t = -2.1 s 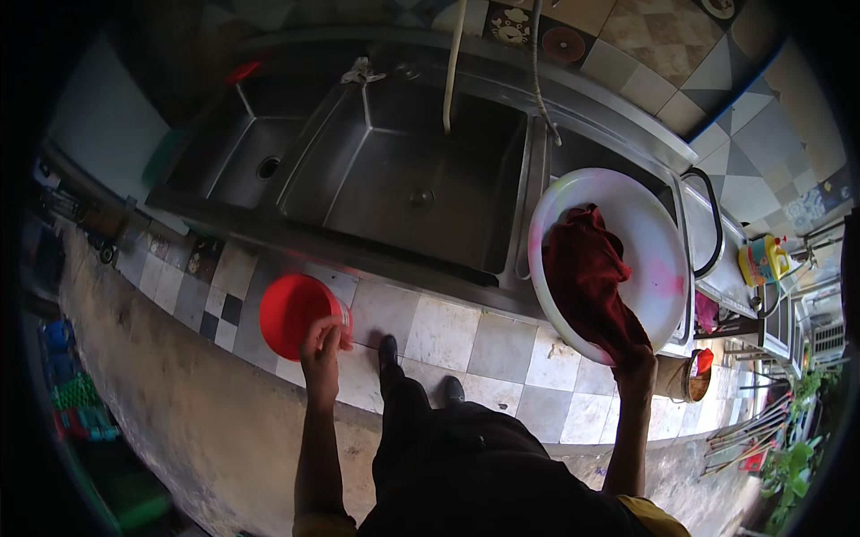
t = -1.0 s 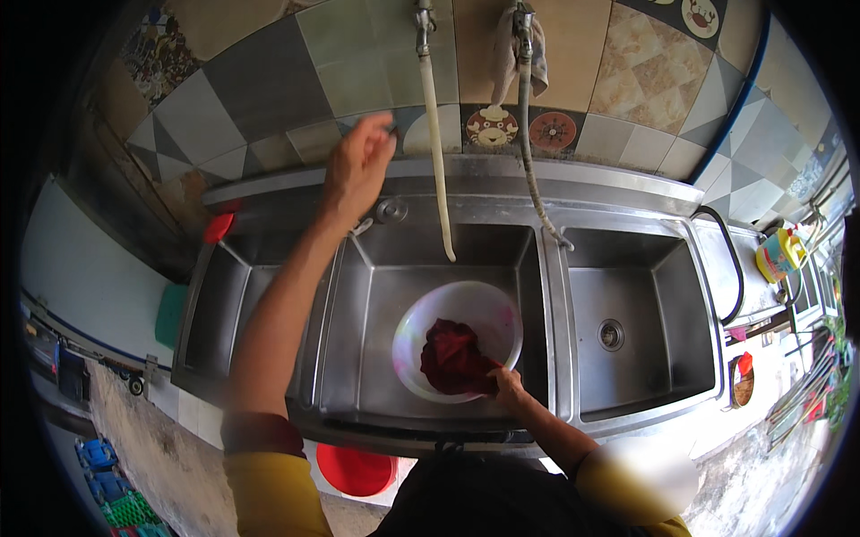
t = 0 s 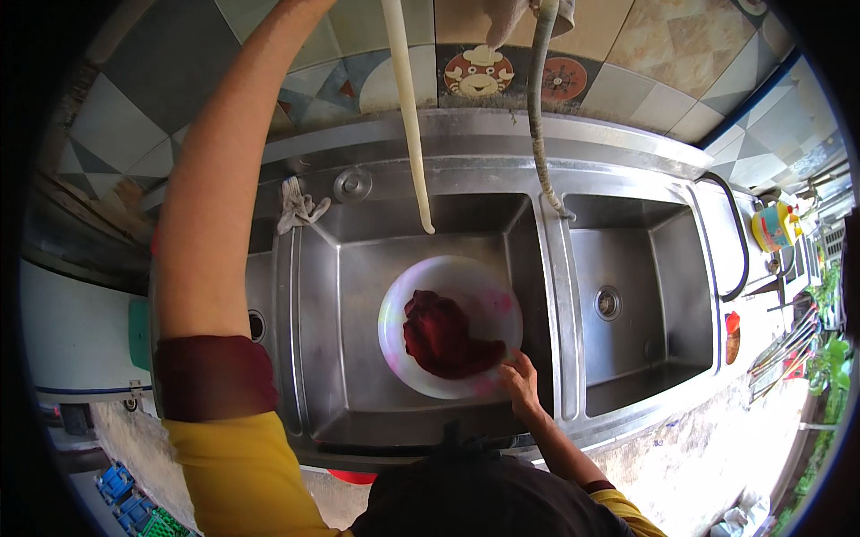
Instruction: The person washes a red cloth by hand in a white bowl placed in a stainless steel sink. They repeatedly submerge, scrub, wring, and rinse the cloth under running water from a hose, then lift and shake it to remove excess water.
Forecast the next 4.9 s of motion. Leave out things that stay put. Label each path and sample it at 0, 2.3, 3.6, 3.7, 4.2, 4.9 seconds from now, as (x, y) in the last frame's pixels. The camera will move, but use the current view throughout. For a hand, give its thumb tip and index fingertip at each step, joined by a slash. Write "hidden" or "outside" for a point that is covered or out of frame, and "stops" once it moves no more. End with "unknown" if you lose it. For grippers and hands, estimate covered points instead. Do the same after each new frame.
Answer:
cream water hose: (408, 107) (444, 167) (418, 168) (415, 160) (410, 159) (417, 157)
right hand: (502, 367)/(511, 349) (462, 294)/(461, 303) (463, 316)/(462, 313) stops

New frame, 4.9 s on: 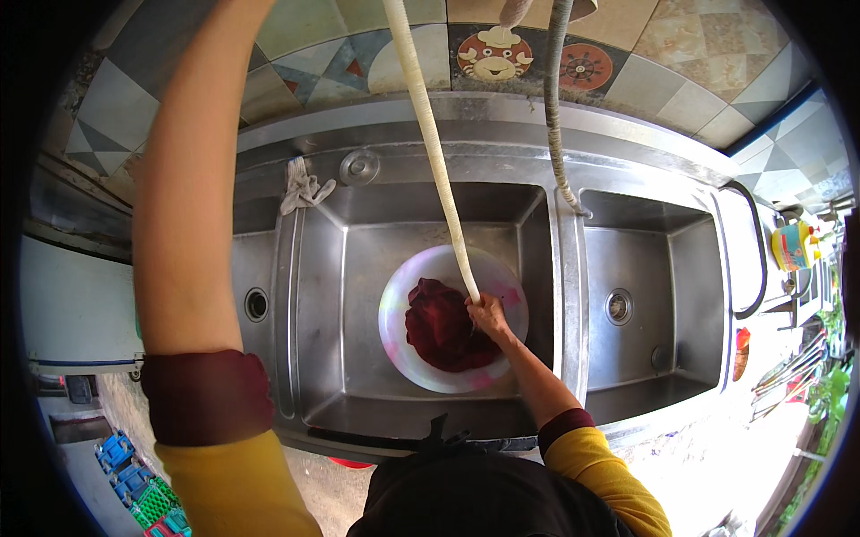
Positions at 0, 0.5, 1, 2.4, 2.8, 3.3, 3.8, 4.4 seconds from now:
cream water hose: (431, 141) (421, 143) (422, 154) (404, 116) (415, 118) (428, 166) (420, 167) (418, 181)
left hand: outside (428, 279)/(438, 282) (437, 301)/(465, 299) (383, 148)/(371, 121) outside unknown
right hand: (468, 307)/(466, 305) (458, 313)/(457, 311) (455, 297)/(453, 305) (470, 285)/(460, 291) (461, 296)/(453, 301) (470, 294)/(460, 303) stops

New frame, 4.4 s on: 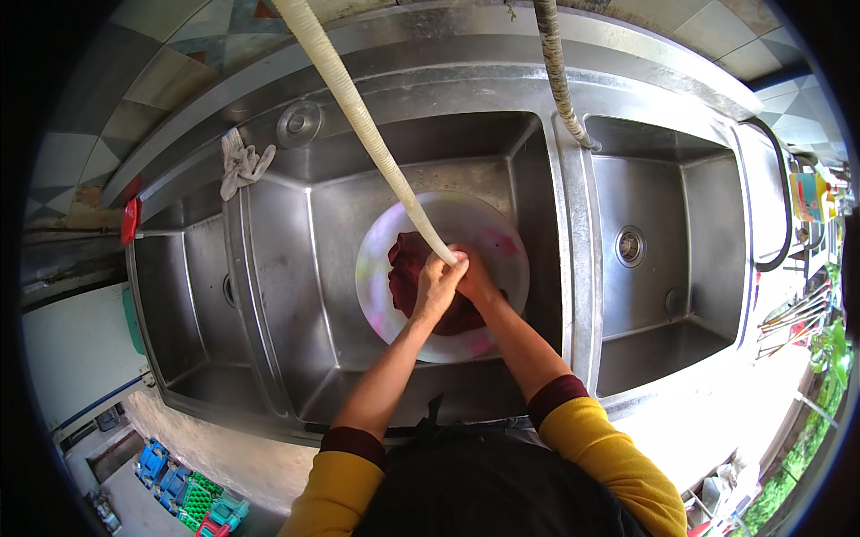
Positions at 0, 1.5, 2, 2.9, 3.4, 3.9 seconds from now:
dark red cloth: (425, 285) (434, 278) (430, 279) (433, 279) (412, 294) (403, 285)
cream water hose: (365, 128) (383, 145) stops
left hand: (464, 264)/(461, 258) (438, 303)/(425, 270) (408, 278)/(401, 278) (399, 269)/(381, 271) (395, 263)/(429, 262) (404, 277)/(422, 270)
right hand: (457, 245)/(447, 253) (454, 264)/(467, 244) (453, 254)/(460, 244) (457, 256)/(473, 239) (425, 328)/(421, 305) (407, 279)/(414, 275)

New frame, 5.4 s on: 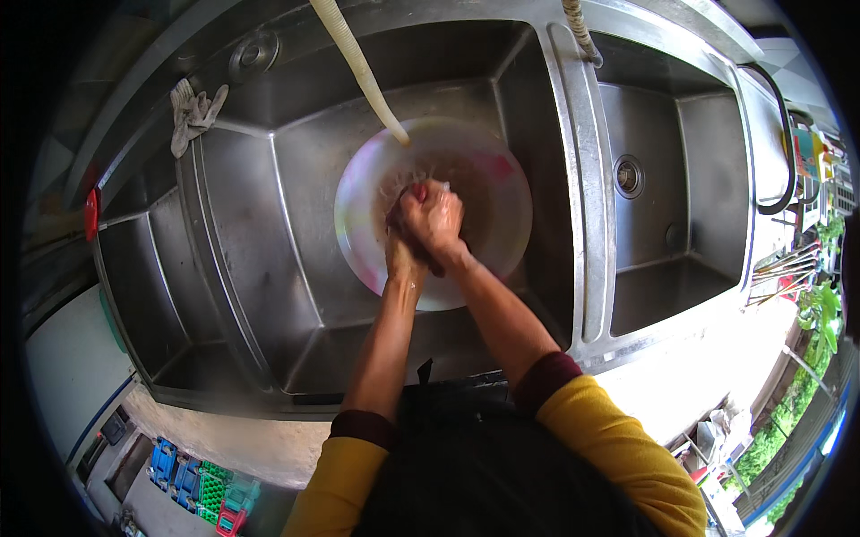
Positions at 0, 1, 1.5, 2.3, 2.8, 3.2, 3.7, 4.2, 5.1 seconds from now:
dark red cloth: (415, 215) (396, 233) (429, 223) (423, 216) (394, 232) (398, 232) (406, 253) (443, 199) (417, 227)
left hand: (404, 209)/(419, 201) (368, 217)/(393, 203) (392, 231)/(373, 220) (390, 193)/(388, 188) (425, 216)/(421, 206) (424, 219)/(422, 205) (432, 217)/(432, 200) (416, 231)/(393, 201) (382, 218)/(387, 223)
right hand: (408, 199)/(418, 197) (373, 284)/(378, 264) (462, 174)/(473, 162) (433, 224)/(431, 209) (370, 257)/(375, 242) (363, 243)/(370, 232) (364, 280)/(372, 264) (457, 178)/(470, 165) (452, 178)/(461, 162)

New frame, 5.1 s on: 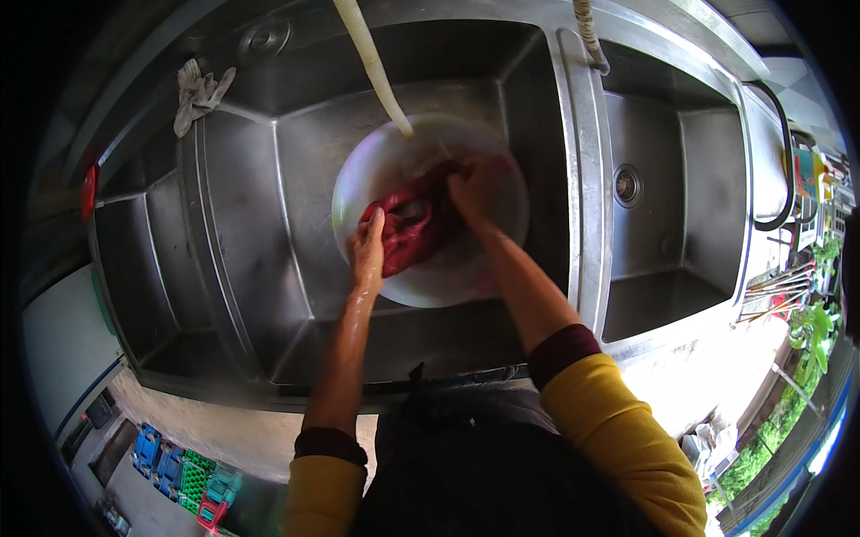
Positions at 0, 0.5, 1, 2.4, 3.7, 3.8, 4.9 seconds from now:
dark red cloth: (414, 223) (430, 196) (404, 217) (459, 199) (431, 278) (428, 278) hidden
left hand: (380, 211)/(384, 218) (410, 230)/(400, 226) (370, 213)/(404, 202) (410, 244)/(401, 193) (465, 314)/(450, 292) (465, 321)/(450, 293) unknown
right hand: (452, 176)/(462, 161) (453, 219)/(453, 197) (373, 258)/(384, 257) (497, 205)/(480, 179) (448, 308)/(452, 303) (447, 312)/(450, 309) unknown

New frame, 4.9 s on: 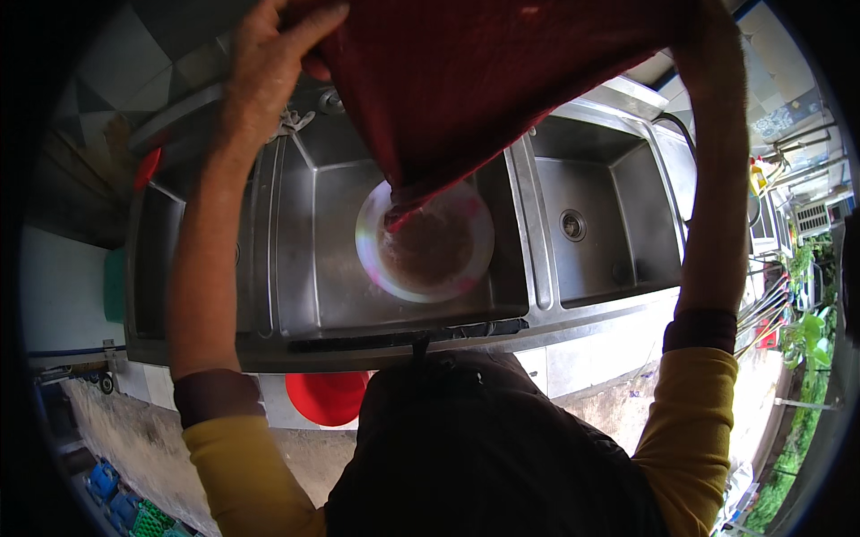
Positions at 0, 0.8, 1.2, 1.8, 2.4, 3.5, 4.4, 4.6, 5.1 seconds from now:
dark red cloth: (464, 81) (427, 229) (415, 258) (438, 193) (438, 165) (436, 225) (533, 137) (469, 219) (422, 254)
left hand: (341, 10)/(331, 10) (402, 238)/(396, 239) (417, 291)/(415, 289) (355, 183)/(359, 180) (347, 139)/(345, 138) (418, 237)/(414, 232) (451, 215)/(453, 200) (447, 232)/(446, 215) (446, 282)/(452, 265)
right hand: outside (458, 231)/(455, 223) (438, 275)/(435, 265) (516, 148)/(500, 136) (541, 133)/(527, 110) (446, 242)/(437, 220) (612, 79)/(604, 69) (502, 206)/(500, 205) (434, 244)/(419, 257)

